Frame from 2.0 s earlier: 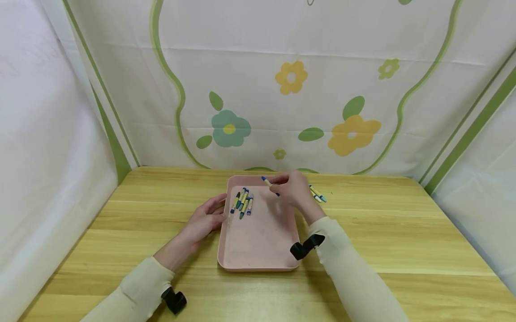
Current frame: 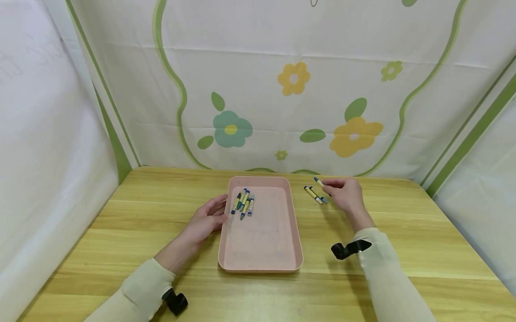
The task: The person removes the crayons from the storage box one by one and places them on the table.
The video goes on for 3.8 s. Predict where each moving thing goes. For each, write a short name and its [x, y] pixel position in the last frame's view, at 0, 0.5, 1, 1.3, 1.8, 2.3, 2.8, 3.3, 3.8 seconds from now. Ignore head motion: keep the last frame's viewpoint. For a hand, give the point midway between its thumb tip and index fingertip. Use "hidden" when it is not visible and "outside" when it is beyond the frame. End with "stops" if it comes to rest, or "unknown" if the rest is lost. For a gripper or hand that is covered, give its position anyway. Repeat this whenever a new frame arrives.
right hand: [324, 185] [327, 190] [327, 192] [327, 192] [327, 193] [327, 193] [328, 189] [318, 178] [298, 174]

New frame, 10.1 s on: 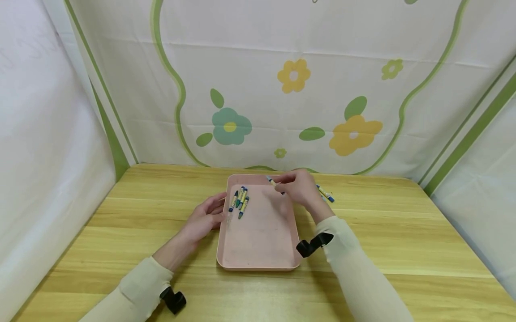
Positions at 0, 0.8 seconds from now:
gray crayon with yellow wrapper: [276, 186] [297, 183]
right hand: [274, 185] [298, 182]

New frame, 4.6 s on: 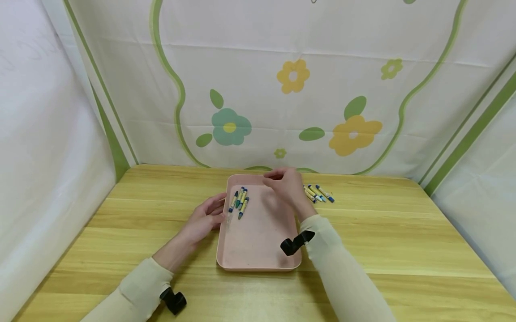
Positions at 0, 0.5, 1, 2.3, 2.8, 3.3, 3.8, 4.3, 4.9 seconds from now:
green crayon with yellow wrapper: [244, 208] [244, 208] [244, 208] [244, 207] [244, 206] [247, 202] [250, 201] [250, 199] [253, 195]
right hand: [263, 179] [253, 184] [247, 192] [243, 200] [241, 201] [243, 201] [245, 201] [248, 201] [252, 196]

